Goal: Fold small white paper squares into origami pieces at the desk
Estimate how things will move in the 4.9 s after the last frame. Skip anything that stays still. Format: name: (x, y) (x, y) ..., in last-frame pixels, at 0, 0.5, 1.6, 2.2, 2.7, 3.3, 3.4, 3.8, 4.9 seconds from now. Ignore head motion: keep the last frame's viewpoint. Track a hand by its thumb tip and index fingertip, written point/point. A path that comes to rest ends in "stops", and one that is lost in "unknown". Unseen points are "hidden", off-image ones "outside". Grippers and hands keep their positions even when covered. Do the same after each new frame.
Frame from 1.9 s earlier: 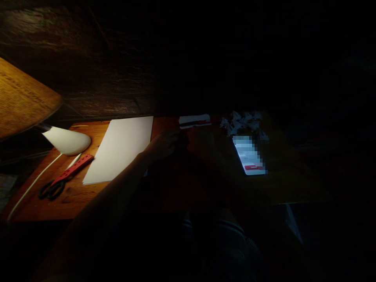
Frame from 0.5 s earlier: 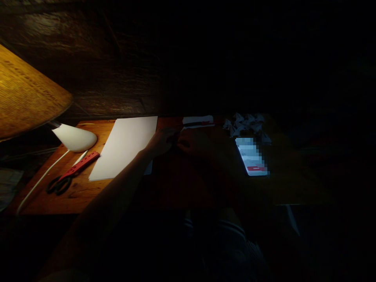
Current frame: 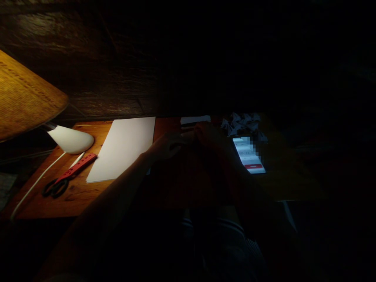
left hand: (179, 146)/(186, 145) (181, 149)/(189, 148) (182, 151)/(189, 149) stops

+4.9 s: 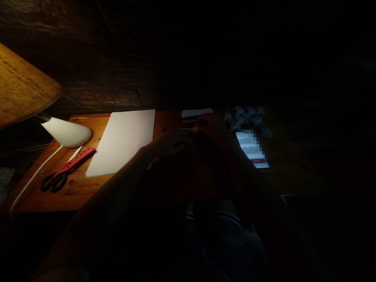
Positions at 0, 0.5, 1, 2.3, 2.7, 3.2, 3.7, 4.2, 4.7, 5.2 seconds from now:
right hand: (198, 124)/(196, 125) (197, 130)/(197, 130) (199, 131)/(196, 131) (196, 137)/(196, 135) (196, 139)/(195, 138) (192, 142)/(194, 140) (191, 143)/(194, 140) (192, 142)/(193, 139) (196, 136)/(196, 135) (197, 135)/(198, 133)

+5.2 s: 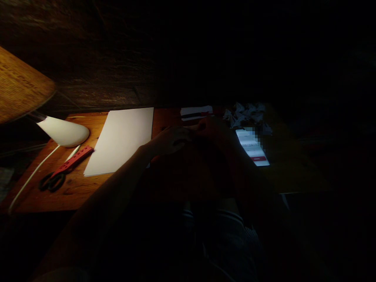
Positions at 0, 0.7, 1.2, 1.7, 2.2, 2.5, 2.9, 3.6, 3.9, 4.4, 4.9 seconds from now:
small folded white paper: (190, 129) (190, 134) (191, 134) (192, 133) (191, 134) (189, 134) (191, 140) (183, 141) (184, 140) (184, 140) (181, 136)
left hand: (183, 143)/(192, 142) (183, 144)/(191, 142) (183, 143)/(191, 142) (182, 144)/(191, 142) (182, 144)/(191, 142) (183, 144)/(192, 142) (186, 144)/(188, 143) (182, 139)/(188, 139) (183, 139)/(185, 141) (183, 140)/(186, 138) (183, 142)/(185, 126)
right hand: (196, 133)/(197, 131) (203, 127)/(203, 127) (205, 124)/(205, 124) (208, 124)/(206, 123) (201, 123)/(202, 123) (196, 126)/(197, 126) (196, 124)/(193, 123) (197, 128)/(195, 129) (200, 128)/(195, 129) (200, 130)/(195, 128) (192, 134)/(189, 127)

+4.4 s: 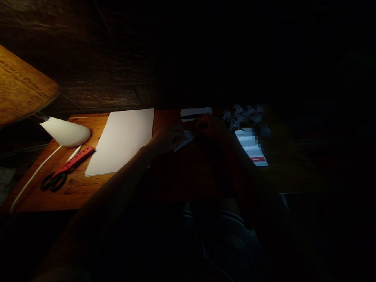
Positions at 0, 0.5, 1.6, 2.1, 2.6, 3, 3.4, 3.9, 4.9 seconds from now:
small folded white paper: (184, 140) (181, 136) (185, 124) (183, 137) (189, 131) (191, 135) (191, 138) (193, 142) (193, 143)
left hand: (183, 140)/(186, 139) (183, 143)/(185, 127) (174, 128)/(173, 118) (181, 131)/(178, 132) (183, 133)/(179, 129) (186, 138)/(187, 133) (188, 144)/(192, 138) (186, 146)/(192, 139) (186, 147)/(184, 134)
right hand: (200, 130)/(195, 129) (192, 135)/(189, 128) (196, 116)/(196, 114) (185, 125)/(186, 122) (189, 124)/(187, 124) (195, 127)/(194, 125) (194, 126)/(195, 129) (194, 124)/(195, 124) (193, 133)/(189, 128)

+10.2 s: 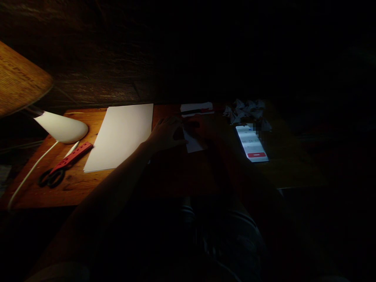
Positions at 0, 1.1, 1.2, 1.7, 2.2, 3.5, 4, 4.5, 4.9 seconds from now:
left hand: (186, 143)/(184, 126) (186, 142)/(184, 126) (186, 139)/(184, 126) (184, 134)/(184, 129) stops
right hand: (189, 128)/(186, 124) (190, 129)/(188, 124) (190, 129)/(188, 124) (190, 128)/(184, 125) (193, 127)/(187, 124) (199, 126)/(191, 128) (203, 127)/(196, 130) (204, 126)/(199, 131) (198, 125)/(195, 124)

